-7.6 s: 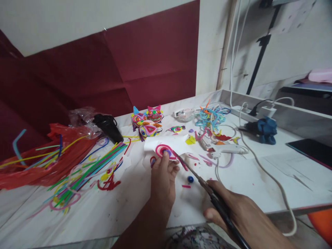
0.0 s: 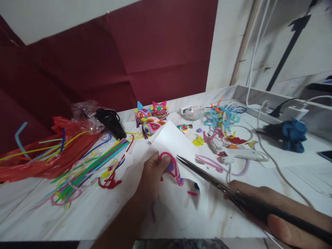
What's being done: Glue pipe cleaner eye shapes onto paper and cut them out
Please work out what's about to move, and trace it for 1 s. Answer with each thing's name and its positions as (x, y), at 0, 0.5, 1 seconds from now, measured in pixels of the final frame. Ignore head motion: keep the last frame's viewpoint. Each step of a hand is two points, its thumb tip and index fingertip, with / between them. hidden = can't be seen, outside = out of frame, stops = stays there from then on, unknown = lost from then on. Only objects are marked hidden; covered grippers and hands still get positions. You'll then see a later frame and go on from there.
left hand: (170, 156)/(167, 165) (174, 158)/(170, 166) (180, 160)/(175, 169)

